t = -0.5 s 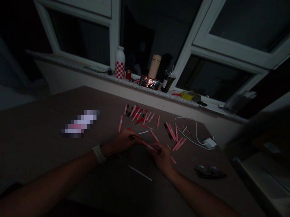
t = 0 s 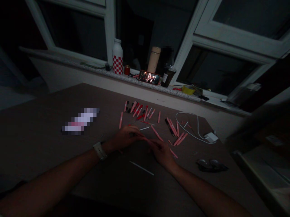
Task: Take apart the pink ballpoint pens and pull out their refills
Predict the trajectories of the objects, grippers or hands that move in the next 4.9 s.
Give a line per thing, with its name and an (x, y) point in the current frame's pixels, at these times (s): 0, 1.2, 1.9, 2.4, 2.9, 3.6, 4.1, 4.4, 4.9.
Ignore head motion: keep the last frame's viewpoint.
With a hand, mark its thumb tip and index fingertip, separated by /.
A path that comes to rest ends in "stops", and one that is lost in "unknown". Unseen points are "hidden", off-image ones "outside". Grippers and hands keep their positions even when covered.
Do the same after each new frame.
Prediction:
pink ballpoint pen: (150, 142) (148, 141) (151, 144) (148, 143) (149, 144) (149, 142) (154, 131) (161, 121) hidden
pink pen barrel half: (141, 137) (140, 137) (142, 134) (142, 136) (143, 139) (140, 140) (138, 140) stops
left hand: (144, 139)/(146, 138) (144, 140)/(145, 140) (143, 135)/(142, 134) (145, 139)/(144, 140) (147, 144)/(147, 142) (145, 135)/(145, 135) (142, 131)/(143, 132) (142, 131)/(142, 132) (142, 133)/(141, 136)
right hand: (149, 142)/(146, 146) (148, 143)/(143, 143) (148, 143)/(148, 142) (146, 145)/(146, 142) (148, 143)/(146, 148) (148, 141)/(146, 142) (154, 134)/(153, 132) (160, 122)/(162, 124) (159, 117)/(161, 119)

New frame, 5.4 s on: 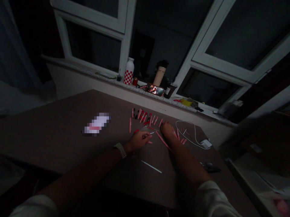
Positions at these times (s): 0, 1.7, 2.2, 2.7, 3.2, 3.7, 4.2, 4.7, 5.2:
pink pen barrel half: (150, 142) hidden hidden hidden (150, 141) (150, 141) (150, 140) (153, 141) (156, 143)
left hand: (154, 137)/(151, 140) (156, 147)/(145, 133) (153, 151)/(151, 139) (153, 148)/(154, 147) (145, 140)/(146, 140) (145, 140)/(145, 139) (145, 138)/(146, 137) (147, 138)/(149, 137) (149, 141)/(151, 140)
right hand: (163, 124)/(163, 124) (140, 163)/(138, 144) (142, 161)/(142, 140) (159, 146)/(157, 141) (156, 155)/(156, 154) (156, 152)/(155, 150) (165, 142)/(167, 139) (162, 144)/(162, 141) (159, 147)/(157, 145)

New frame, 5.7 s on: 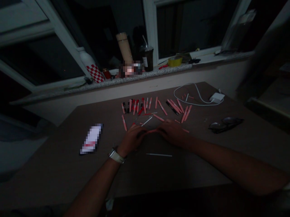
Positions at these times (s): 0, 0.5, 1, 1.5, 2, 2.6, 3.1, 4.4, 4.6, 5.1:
pink pen barrel half: (154, 131) (162, 116) (162, 111) (159, 112) stops
pink ballpoint pen: hidden hidden hidden hidden hidden (165, 96) (158, 126) stops
left hand: (147, 134)/(148, 132) (145, 133)/(146, 131) (143, 133)/(145, 132) (142, 134)/(144, 133) (141, 134)/(144, 133) (142, 133)/(144, 132) (145, 133)/(145, 132) (142, 129)/(143, 131) (143, 131)/(143, 132) (142, 129)/(142, 136)
right hand: (158, 132)/(158, 132) (164, 116)/(166, 117) (160, 110)/(165, 111) (170, 105)/(176, 106) unknown

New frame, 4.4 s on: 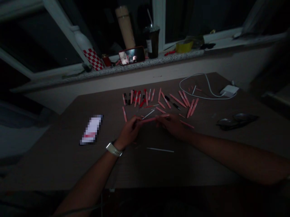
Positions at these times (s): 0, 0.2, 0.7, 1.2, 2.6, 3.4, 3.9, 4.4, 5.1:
pink pen barrel half: (146, 121) (147, 122) (148, 123) (147, 121) (147, 125) (141, 124) (139, 123) (141, 127) (140, 125)
left hand: (142, 122)/(143, 124) (144, 124)/(144, 126) (142, 122)/(143, 130) (143, 122)/(142, 125) (143, 123)/(143, 129) (142, 124)/(147, 122) (142, 123)/(143, 124) (146, 128)/(149, 125) (142, 127)/(145, 124)
right hand: (156, 116)/(157, 125) (156, 116)/(155, 124) (155, 119)/(154, 125) (155, 120)/(153, 123) (154, 127)/(150, 125) (156, 118)/(155, 122) (159, 116)/(159, 121) (156, 123)/(158, 125) (155, 120)/(154, 125)

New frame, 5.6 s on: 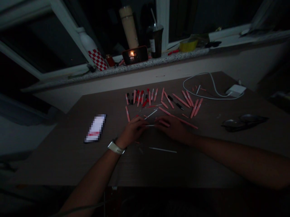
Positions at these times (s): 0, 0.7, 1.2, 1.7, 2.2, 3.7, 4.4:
pink ballpoint pen: (163, 122) (170, 111) (170, 111) (169, 112) (166, 119) (164, 122) (163, 123)
thin white pen refill: (150, 125) (156, 118) (156, 119) (156, 120) (153, 121) (151, 124) (151, 125)
left hand: (147, 127)/(149, 126) (142, 125)/(144, 124) (142, 125)/(144, 126) (144, 125)/(144, 124) (149, 132)/(148, 129) (143, 123)/(142, 125) (140, 123)/(140, 123)
right hand: (156, 126)/(154, 123) (166, 115)/(165, 112) (167, 115)/(166, 113) (166, 116)/(165, 114) (163, 121)/(161, 118) (161, 125)/(157, 121) (161, 125)/(158, 121)

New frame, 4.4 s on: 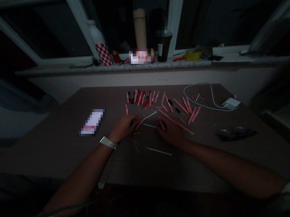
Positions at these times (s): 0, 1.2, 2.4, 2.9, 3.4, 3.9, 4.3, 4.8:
left hand: (139, 122)/(138, 123) (139, 124)/(135, 124) (136, 119)/(136, 117) (142, 123)/(145, 121) (143, 125)/(145, 123) (145, 127)/(146, 126) stops
right hand: (159, 127)/(156, 123) (158, 127)/(156, 122) (158, 127)/(156, 122) (158, 122)/(157, 123) (155, 126)/(155, 128) (152, 133)/(151, 132) stops

